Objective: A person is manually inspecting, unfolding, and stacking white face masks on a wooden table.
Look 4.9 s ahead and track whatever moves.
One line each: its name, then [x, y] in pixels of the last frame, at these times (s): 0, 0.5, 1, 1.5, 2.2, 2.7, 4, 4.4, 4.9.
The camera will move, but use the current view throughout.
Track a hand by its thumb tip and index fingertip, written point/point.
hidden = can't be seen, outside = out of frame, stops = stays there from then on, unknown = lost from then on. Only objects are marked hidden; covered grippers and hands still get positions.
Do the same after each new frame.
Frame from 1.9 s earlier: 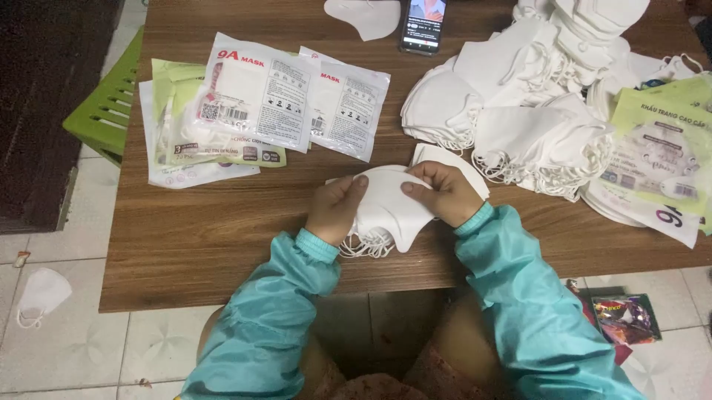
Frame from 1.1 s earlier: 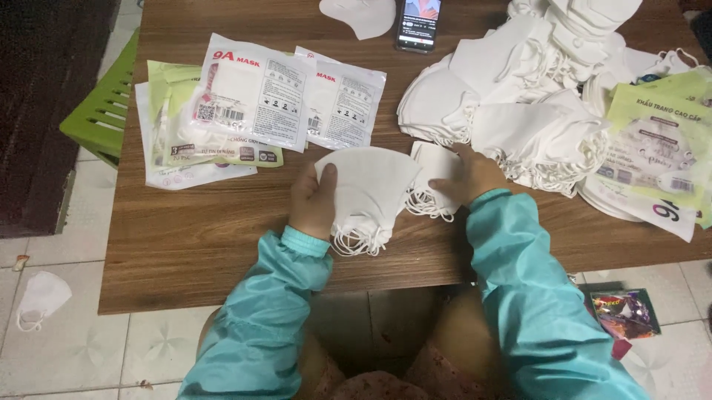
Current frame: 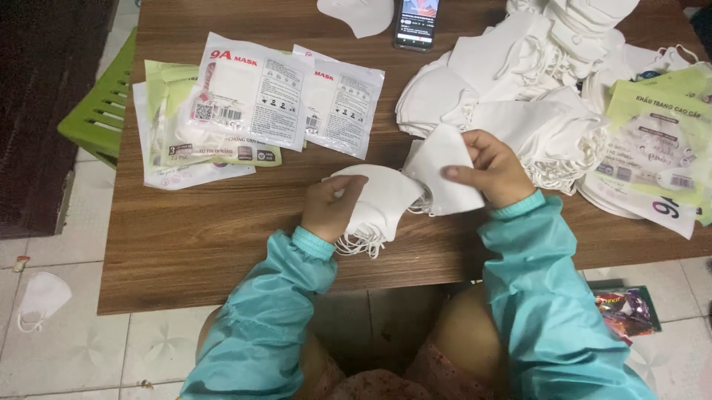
white folded face mask: [445, 171] [417, 214] [395, 215] [378, 196] hidden hidden hidden hidden hidden
white folded face mask: hidden hidden hidden [435, 171] [435, 171] [435, 171] [438, 172] [442, 166] [418, 199]
left hand: [362, 182]/[364, 181] [362, 177]/[370, 185] [376, 188]/[372, 190] [353, 182]/[352, 184] [350, 177]/[352, 182] [351, 176]/[352, 182] [351, 178]/[352, 181] [348, 179]/[350, 183] [358, 179]/[358, 181]
right hand: [448, 172]/[454, 145] [414, 213]/[408, 182] [382, 209]/[387, 187] [440, 180]/[454, 151] [444, 178]/[456, 149] [456, 163]/[453, 145] [457, 166]/[456, 155] [467, 151]/[466, 145] [434, 168]/[431, 162]

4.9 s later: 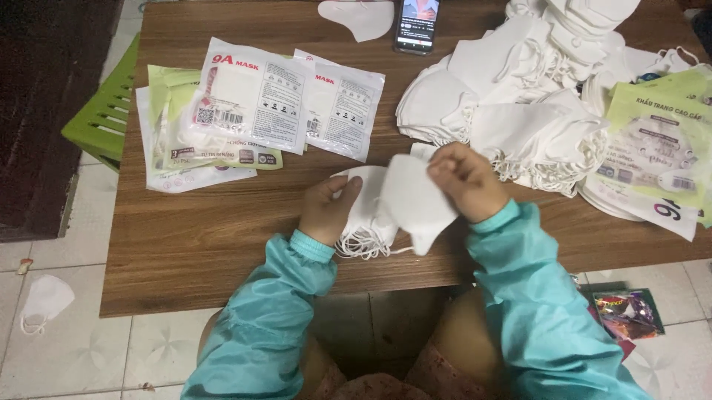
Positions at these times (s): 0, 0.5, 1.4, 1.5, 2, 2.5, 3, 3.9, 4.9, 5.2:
bunch of white face masks: [366, 207] [380, 211] [376, 208] [377, 208] [373, 206] [376, 210] [381, 215] [380, 208] stops
white folded face mask: [417, 201] [394, 212] [380, 203] hidden hidden hidden hidden hidden hidden hidden
white folded face mask: hidden hidden [434, 174] [434, 174] [455, 153] [397, 209] [392, 213] [383, 204] hidden hidden
left hand: [357, 181]/[358, 184] [364, 182]/[370, 186] [362, 183]/[359, 185] [359, 184]/[360, 185] [357, 180]/[359, 182] [360, 182]/[363, 184] [375, 191]/[371, 192] [360, 184]/[361, 186] stops
right hand: [432, 170]/[430, 165] [408, 184]/[405, 178] [443, 182]/[454, 152] [446, 182]/[456, 151] [482, 133]/[486, 128] [404, 183]/[403, 175] [397, 188]/[397, 180] [443, 179]/[458, 147] [450, 168]/[444, 157] [450, 169]/[445, 159]

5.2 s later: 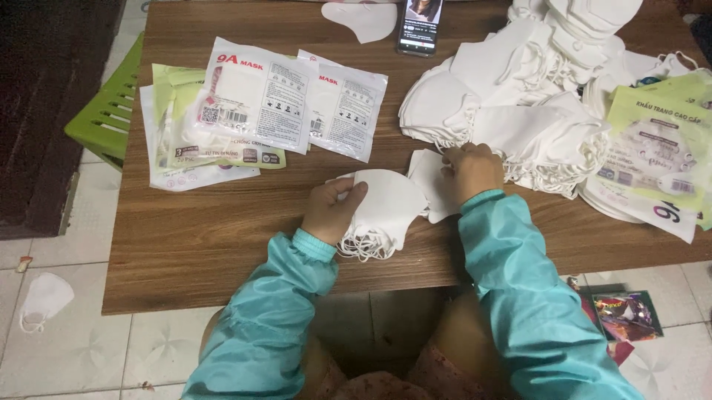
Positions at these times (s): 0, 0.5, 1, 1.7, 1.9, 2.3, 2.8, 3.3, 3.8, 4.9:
bunch of white face masks: [382, 209] [382, 208] [380, 210] [380, 209] [377, 209] [372, 205] [364, 202] [377, 209] [375, 205] [377, 202]
white folded face mask: [435, 180] [435, 181] [436, 185] [437, 180] [439, 181] [444, 161] [415, 198] [401, 210] [399, 208] [383, 201]
left hand: [362, 183]/[365, 186] [363, 182]/[364, 185] [362, 184]/[365, 187] [362, 185]/[364, 189] [363, 186]/[364, 190] [352, 179]/[350, 179] [352, 177]/[359, 168] [358, 181]/[366, 173] [341, 175]/[348, 173] [364, 187]/[346, 148]
right hand: [452, 170]/[447, 161] [452, 169]/[448, 164] [453, 172]/[452, 168] [455, 163]/[457, 162] [454, 165]/[458, 161] [467, 143]/[470, 137] [428, 174]/[429, 162] [404, 187]/[404, 180] [402, 198]/[408, 162] [384, 198]/[405, 151]

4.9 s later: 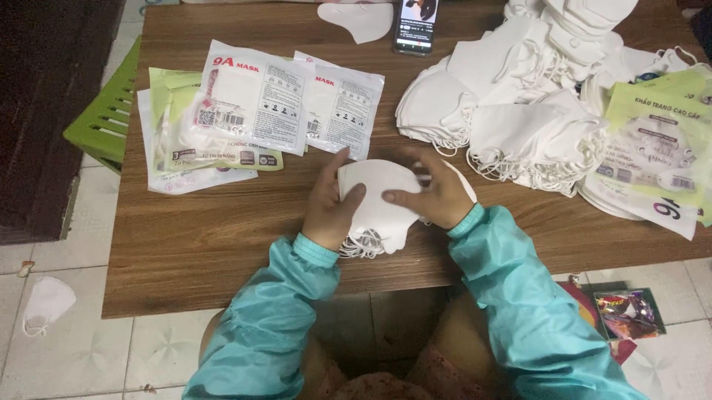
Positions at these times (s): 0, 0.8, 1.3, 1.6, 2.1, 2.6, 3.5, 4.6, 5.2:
white folded face mask: [382, 201] [367, 192] hidden hidden hidden hidden hidden hidden hidden
white folded face mask: hidden [435, 183] [433, 186] [433, 188] [443, 168] [390, 221] [374, 204] hidden hidden
white folded face mask: hidden hidden hidden hidden hidden [452, 174] [435, 183] [389, 215] [376, 203]
left hand: [362, 187]/[344, 148] [341, 175]/[342, 161] [347, 178]/[349, 168] [349, 178]/[352, 168] [348, 175]/[350, 169] [371, 193]/[369, 190] [352, 182]/[355, 182] [366, 188]/[366, 188] [344, 179]/[350, 178]
right hand: [383, 198]/[403, 151] [435, 184]/[451, 157] [443, 180]/[444, 160] [448, 171]/[445, 168] [463, 141]/[469, 136] [393, 191]/[393, 183] [446, 170]/[446, 159] [392, 196]/[393, 187] [439, 188]/[452, 165]

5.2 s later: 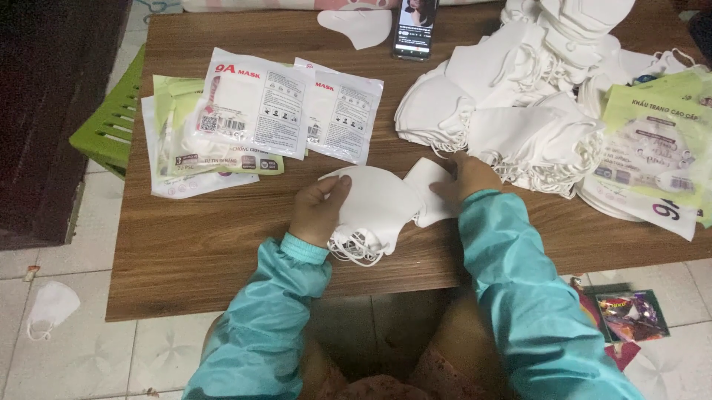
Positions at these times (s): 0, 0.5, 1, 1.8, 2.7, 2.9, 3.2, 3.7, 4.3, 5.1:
bunch of white face masks: [372, 208] [371, 210] [368, 208] [379, 217] [311, 166] [309, 167] [325, 176] [354, 191] [359, 201] [355, 200]
white folded face mask: [431, 189] [430, 179] [438, 165] [386, 215] [312, 164] hidden hidden hidden hidden hidden
small stack of white face masks: hidden hidden hidden hidden [359, 219] [358, 214] [382, 199] [426, 183] [436, 181] [436, 181]
left hand: [342, 181]/[348, 181] [346, 181]/[352, 185] [345, 178]/[349, 182] [365, 189]/[366, 191] [266, 157]/[272, 150] [264, 158]/[257, 145] [278, 167]/[280, 141] [334, 180]/[332, 162] [343, 184]/[346, 173] [344, 184]/[348, 175]
right hand: [437, 190]/[451, 167] [444, 168]/[448, 157] [469, 137]/[474, 131] [390, 190]/[392, 182] [374, 200]/[372, 178] [343, 255]/[328, 226] [368, 233]/[356, 210] [442, 199]/[428, 179] [437, 185]/[449, 147] [434, 183]/[447, 155]

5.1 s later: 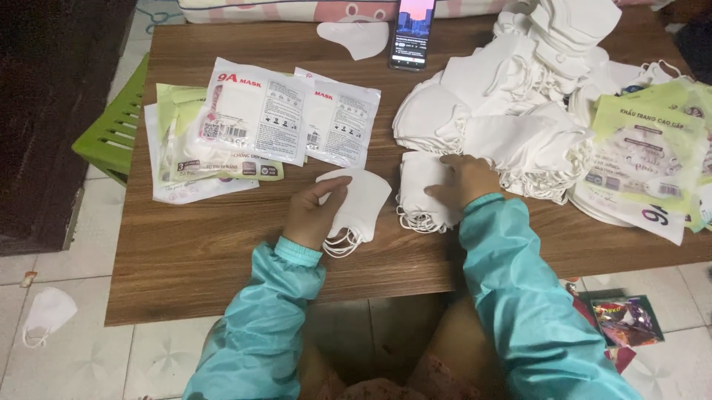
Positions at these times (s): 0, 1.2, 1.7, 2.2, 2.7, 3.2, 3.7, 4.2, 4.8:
bunch of white face masks: [355, 206] [365, 213] [363, 210] [355, 207] [359, 218] [374, 224] [369, 218] stops
white folded face mask: [427, 181] [370, 210] [365, 206] hidden hidden hidden hidden hidden hidden
white folded face mask: hidden [434, 175] [434, 175] [424, 178] [398, 225] [380, 223] [372, 213] hidden hidden
left hand: [344, 190]/[348, 182] [353, 192]/[353, 192] [343, 186]/[346, 189] [335, 183]/[341, 185] [347, 188]/[359, 195] [363, 197]/[367, 204] [351, 191]/[355, 195] stops
right hand: [432, 190]/[445, 163] [394, 189]/[394, 178] [421, 193]/[436, 157] [437, 161]/[440, 155] [394, 200]/[395, 193] [380, 201]/[382, 194] [421, 196]/[436, 161] [423, 194]/[443, 155] [429, 177]/[441, 160]

